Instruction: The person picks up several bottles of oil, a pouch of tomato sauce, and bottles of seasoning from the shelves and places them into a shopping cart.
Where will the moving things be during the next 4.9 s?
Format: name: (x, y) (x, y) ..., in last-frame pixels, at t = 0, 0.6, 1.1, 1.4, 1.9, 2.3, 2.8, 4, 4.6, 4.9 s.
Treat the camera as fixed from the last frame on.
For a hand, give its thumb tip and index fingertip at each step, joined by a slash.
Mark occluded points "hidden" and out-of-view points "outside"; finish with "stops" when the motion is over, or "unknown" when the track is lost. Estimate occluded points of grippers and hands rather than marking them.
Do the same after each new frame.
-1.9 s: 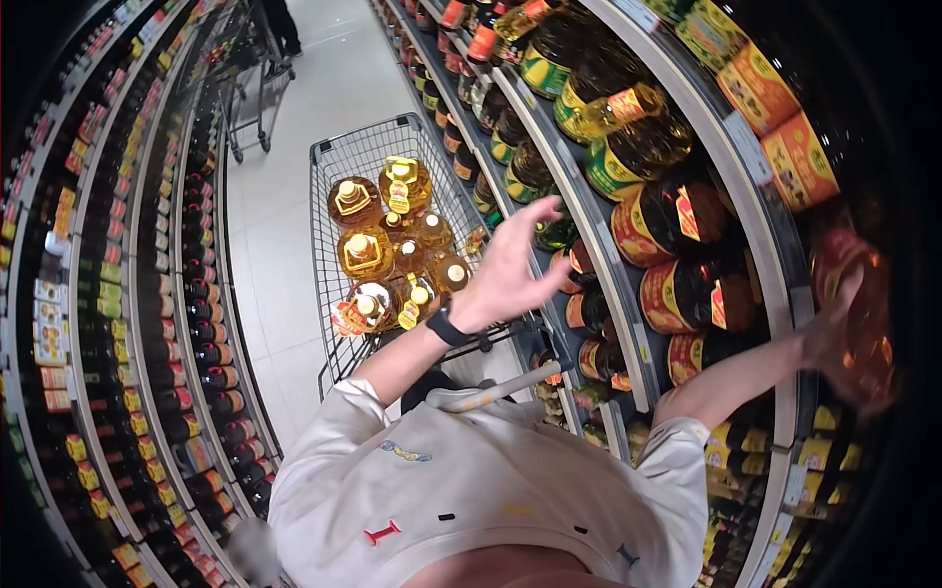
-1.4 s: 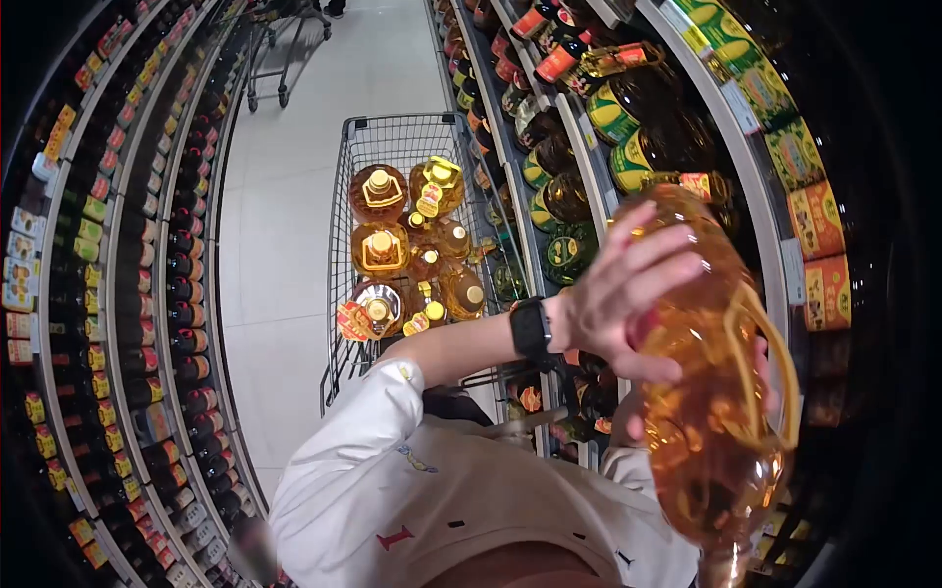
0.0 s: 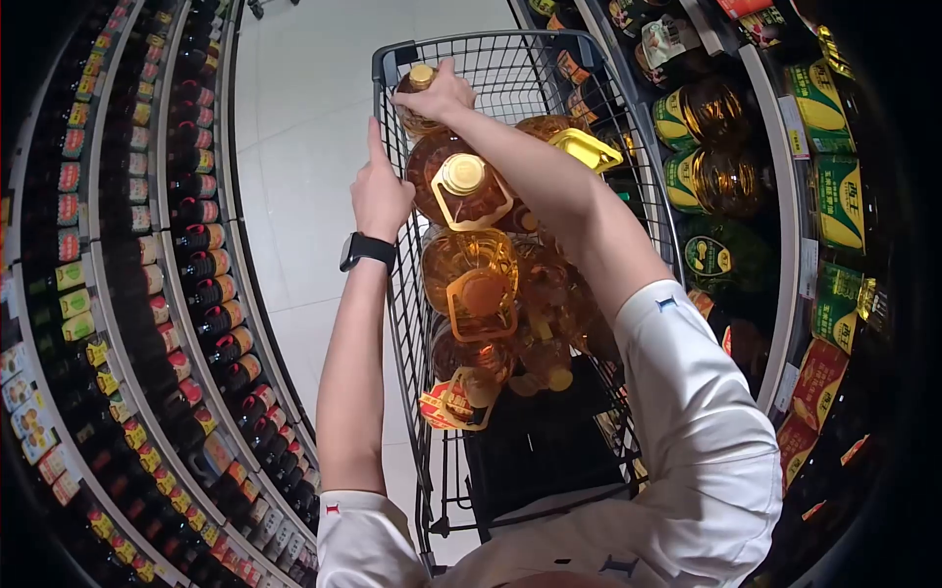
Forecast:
wire shopping cart: (515, 279) (522, 244) (489, 232) (534, 253) (526, 240) (515, 183) (504, 61) outside outside outside
amber oil bottle with red label: (421, 100) outside stops
left hand: (400, 181)/(369, 122) (396, 157)/(366, 97) (410, 303)/(365, 244) (509, 496)/(465, 470) (494, 487)/(465, 466) (442, 457)/(424, 449) (493, 156)/(490, 161) outside outside unknown
right hand: (396, 101)/(446, 68) (664, 237)/(700, 179) (657, 501)/(678, 483) (619, 509)/(631, 504) (628, 502)/(638, 500) (637, 456)/(649, 468) (667, 269)/(688, 274) outside unknown

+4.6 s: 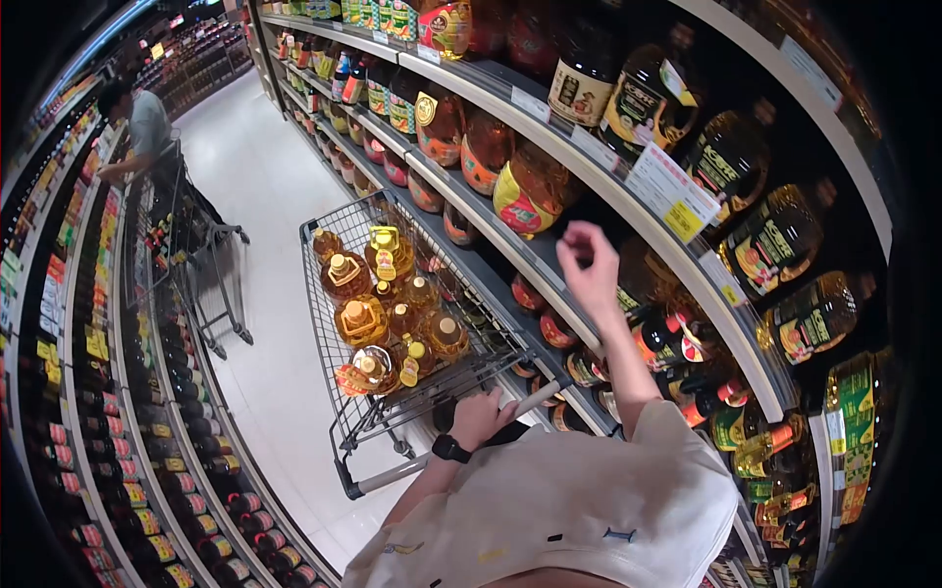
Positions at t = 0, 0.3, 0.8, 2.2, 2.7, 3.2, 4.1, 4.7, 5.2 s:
wire shopping cart: (409, 326) (391, 313) (384, 294) (384, 294) (384, 294) (384, 294) (336, 237) (304, 199) (285, 176)
dark oil bottle with beige label: (586, 76) (586, 76) (606, 88) (327, 172) (334, 202) (258, 115) stops
left hand: (513, 406)/(495, 401) (457, 340)/(448, 338) (403, 314)/(399, 320) (335, 173)/(307, 167) (327, 203)/(316, 197) (297, 200)/(293, 195) (266, 248)/(257, 243) (247, 195)/(240, 201) (235, 170)/(232, 176)
right hand: (563, 243)/(573, 228) (567, 38)/(606, 19) (608, 16)/(621, 36) (309, 156)/(315, 147) (316, 192)/(324, 183) (321, 174)/(324, 162) (362, 185)/(367, 166) (331, 144)/(335, 138) (307, 124)/(311, 121)

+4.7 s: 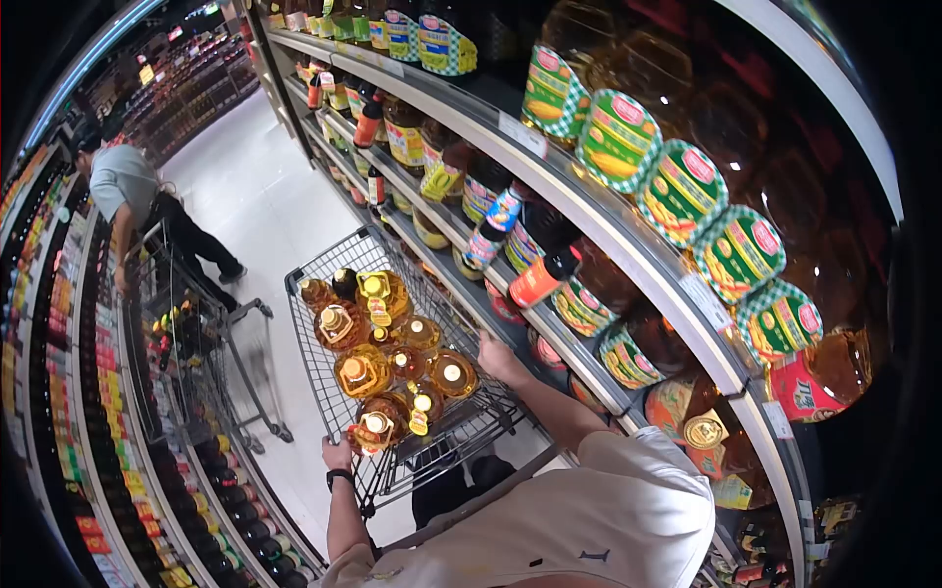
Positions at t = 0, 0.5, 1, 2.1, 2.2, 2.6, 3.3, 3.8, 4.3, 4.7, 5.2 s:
wire shopping cart: (400, 367) (354, 314) (330, 272) (292, 211) (291, 207) (288, 201) (293, 198) (293, 198) (293, 198) (293, 198) (279, 191)
dark oil bottle with beige label: (344, 284) (344, 284) (344, 284) (344, 284) (344, 284) (344, 284) (344, 284) (344, 284) (291, 193) (276, 164) (269, 165)
yellow oil bottle with green label: hidden (347, 14) (347, 14) (347, 14) (347, 14) (367, 16) (280, 26) (260, 97) (281, 131) (284, 145) (284, 148)
left hand: (342, 433)/(329, 434) (288, 355)/(285, 364) (254, 296)/(253, 301) (231, 220)/(229, 220) (231, 218)/(228, 218) (227, 205)/(225, 207) (249, 98)/(238, 85) (252, 100)/(241, 94) (266, 138)/(265, 131) (265, 145)/(266, 142) (234, 154)/(233, 152)
right hand: (481, 350)/(483, 333) (409, 279)/(415, 271) (362, 230)/(368, 226) (281, 44)/(291, 35) outside outside (260, 26)/(262, 12) (231, 86)/(232, 79) (259, 117)/(264, 112) (268, 134)/(275, 129) (275, 128)/(280, 125)

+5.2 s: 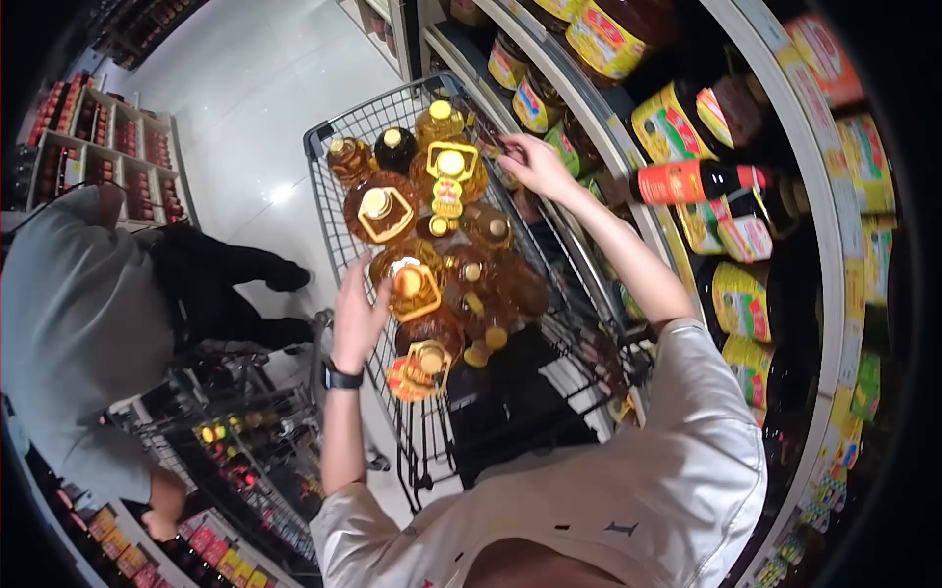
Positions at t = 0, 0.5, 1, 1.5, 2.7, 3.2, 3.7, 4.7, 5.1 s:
wire shopping cart: (449, 265) (465, 281) (523, 382) (550, 464) (603, 570) outside outside outside outside
left hand: (390, 282)/(371, 256) (530, 486)/(509, 495) (540, 499)/(513, 492) (569, 558)/(547, 551) outside outside outside outside outside
right hand: (501, 168)/(508, 154) (570, 493)/(585, 473) (575, 510)/(584, 476) (592, 559)/(601, 534) outside outside outside outside outside

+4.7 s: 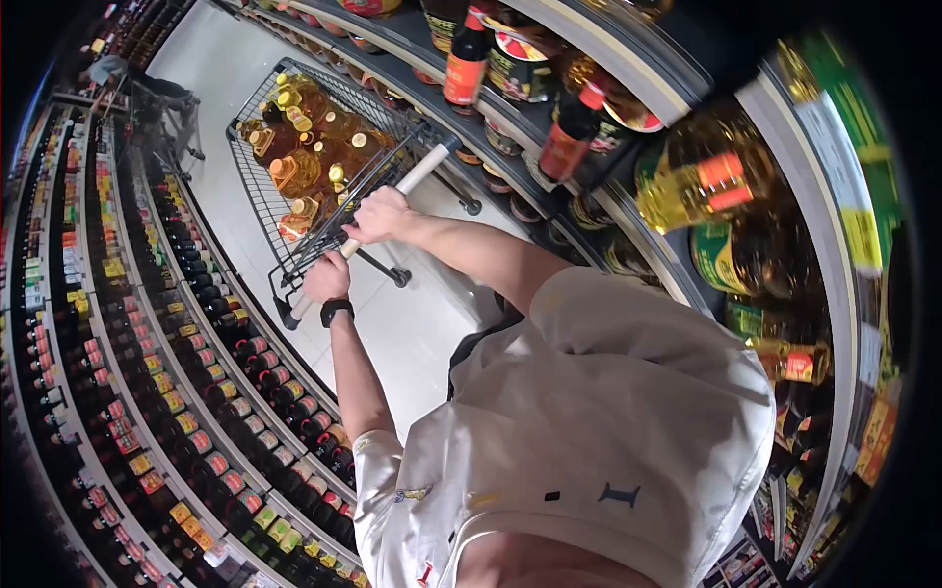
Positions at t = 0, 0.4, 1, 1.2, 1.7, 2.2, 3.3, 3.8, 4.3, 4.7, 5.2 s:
wire shopping cart: (324, 166) (408, 222) (517, 340) (579, 382) (650, 453) (672, 503) (708, 534) (710, 548) (712, 558) (727, 573) (728, 582)
left hand: (327, 248)/(329, 267) (428, 286)/(423, 302) (510, 406)/(492, 409) (582, 420)/(561, 414) (654, 458)/(645, 467) (679, 496)/(664, 504) (717, 520)/(707, 533) (722, 539)/(710, 541) (724, 552)/(712, 550) (735, 564)/(723, 564) (741, 569)/(733, 568)
right hand: (348, 233)/(373, 227) (454, 273)/(476, 263) (542, 400)/(554, 384) (591, 437)/(594, 421) (641, 476)/(643, 465) (665, 507)/(682, 498) (708, 543)/(707, 540) (702, 552)/(699, 552) (731, 551)/(729, 551) (777, 536)/(779, 536) (778, 533)/(782, 531)

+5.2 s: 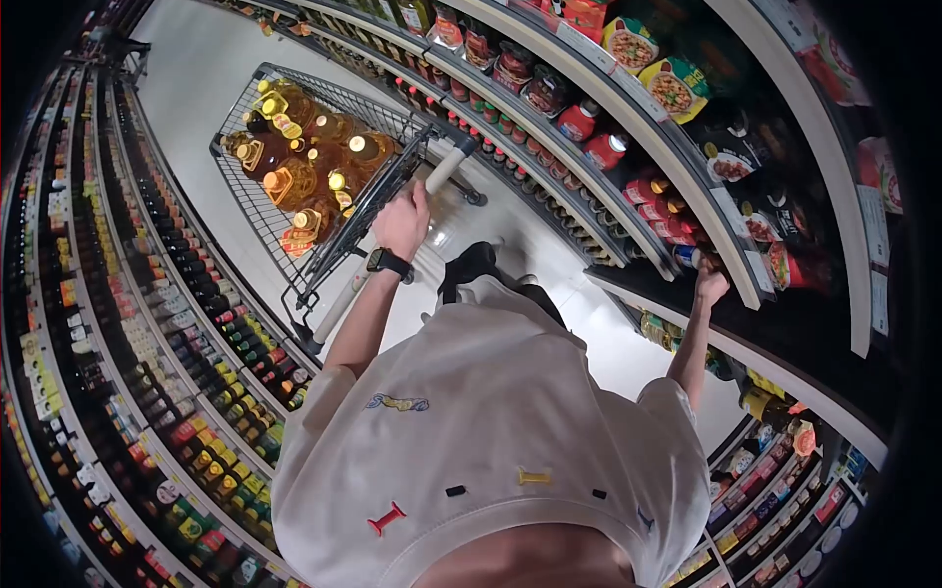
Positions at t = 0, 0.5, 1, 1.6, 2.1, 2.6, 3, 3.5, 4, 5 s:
wire shopping cart: (324, 176) (376, 229) (386, 235) (380, 235) (381, 222) (364, 203) (361, 201) (361, 201) (361, 201) (336, 217)
small seasoning bottle with blue label: (693, 259) (641, 291) (380, 248) (382, 241) (382, 224) (382, 224) (377, 223) (371, 223) (366, 222) (320, 223)
small red seasoning bottle with orange cap: (643, 191) (643, 191) (643, 191) (643, 191) (643, 191) (643, 191) (643, 191) (643, 191) (641, 190) (320, 189)
left hand: (421, 184)/(414, 203) (524, 252)/(503, 248) (356, 308)/(346, 308) (351, 304)/(334, 306) (341, 291)/(325, 295) (329, 264)/(302, 261) (380, 211)/(368, 201) (378, 218)/(366, 214) (391, 238)/(380, 227) (428, 247)/(421, 240)
right hand: (703, 256)/(718, 256) (649, 294)/(672, 289) (389, 251)/(382, 239) (393, 241)/(385, 235) (420, 248)/(412, 230) (558, 259)/(559, 250) (675, 260)/(684, 251) (654, 221)/(668, 207) (645, 182)/(658, 182) (310, 194)/(307, 184)

